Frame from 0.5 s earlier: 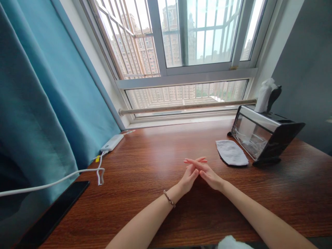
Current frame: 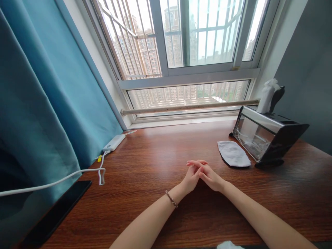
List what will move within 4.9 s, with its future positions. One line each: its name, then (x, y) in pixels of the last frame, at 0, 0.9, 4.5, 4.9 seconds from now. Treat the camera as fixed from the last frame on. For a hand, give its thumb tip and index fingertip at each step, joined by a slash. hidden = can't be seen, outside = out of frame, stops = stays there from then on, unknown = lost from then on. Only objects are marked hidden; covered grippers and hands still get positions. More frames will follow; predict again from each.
right hand: (199, 173)/(190, 163) (198, 172)/(190, 163) (189, 177)/(183, 164) (192, 173)/(189, 170)

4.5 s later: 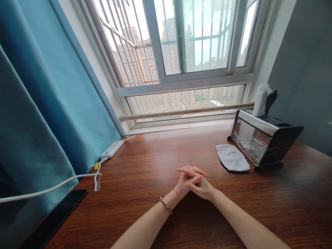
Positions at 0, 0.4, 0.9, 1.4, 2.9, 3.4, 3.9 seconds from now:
right hand: (187, 184)/(181, 170) (190, 179)/(186, 176) (192, 177)/(187, 175) (192, 176)/(187, 176) (185, 187)/(181, 182) stops

